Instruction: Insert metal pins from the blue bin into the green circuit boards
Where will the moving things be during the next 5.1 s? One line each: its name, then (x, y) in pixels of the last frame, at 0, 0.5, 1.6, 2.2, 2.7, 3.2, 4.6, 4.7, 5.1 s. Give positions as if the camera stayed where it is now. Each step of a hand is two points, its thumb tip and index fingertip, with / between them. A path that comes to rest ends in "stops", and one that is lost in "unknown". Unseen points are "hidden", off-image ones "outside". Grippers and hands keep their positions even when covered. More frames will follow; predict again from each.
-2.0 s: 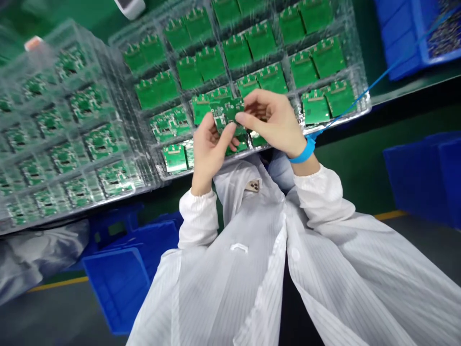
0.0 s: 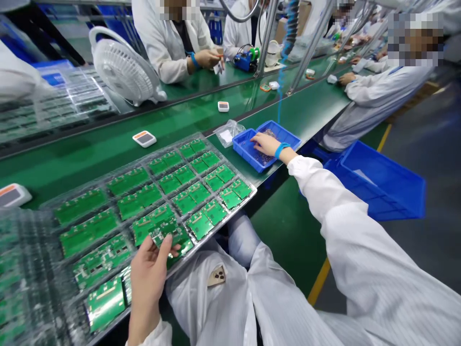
green circuit board: (167, 236) (167, 235) (162, 232) (152, 234) (147, 237) (160, 235) stops
small metal pin: hidden hidden (242, 138) (189, 185) (165, 206) (166, 228) stops
left hand: (174, 233)/(157, 252) (177, 232)/(158, 253) (170, 233)/(160, 247) (158, 233)/(136, 223) (146, 237)/(156, 231) (170, 231)/(168, 228) (167, 232)/(169, 230) stops
right hand: (255, 147)/(250, 142) (247, 145)/(247, 146) (238, 138)/(244, 138) (186, 185)/(192, 187) (160, 209)/(168, 204) (166, 233)/(168, 227) (167, 237)/(169, 229) (167, 234)/(169, 229) (165, 231)/(169, 228)

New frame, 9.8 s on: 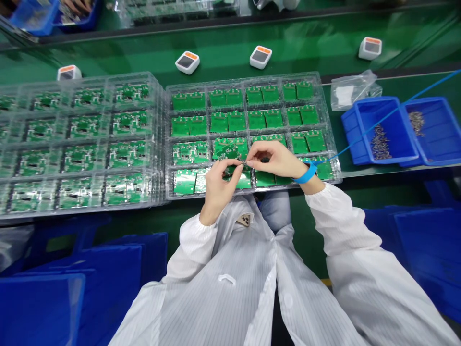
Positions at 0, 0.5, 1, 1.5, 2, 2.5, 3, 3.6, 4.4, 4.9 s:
green circuit board: (233, 159) (230, 158) (231, 160) (233, 159) (233, 158) (234, 159) (233, 161) (229, 171) stops
small metal pin: (245, 162) (245, 164) (245, 166) (246, 165) (246, 164) (246, 166) (245, 167) (237, 141) (245, 110) (253, 105)
left hand: (241, 166)/(240, 165) (240, 167)/(240, 165) (239, 169)/(240, 167) (241, 168)/(244, 166) (239, 167)/(242, 163) (238, 169)/(243, 165) (238, 170)/(243, 167) (221, 158)/(224, 158) (248, 113)/(243, 111) (256, 108)/(251, 113)
right hand: (246, 165)/(248, 164) (246, 165)/(249, 165) (248, 168)/(244, 169) (249, 168)/(244, 170) (250, 169)/(246, 170) (246, 168)/(249, 169) (244, 172)/(249, 169) (237, 143)/(239, 144) (243, 110)/(243, 112) (251, 106)/(252, 109)

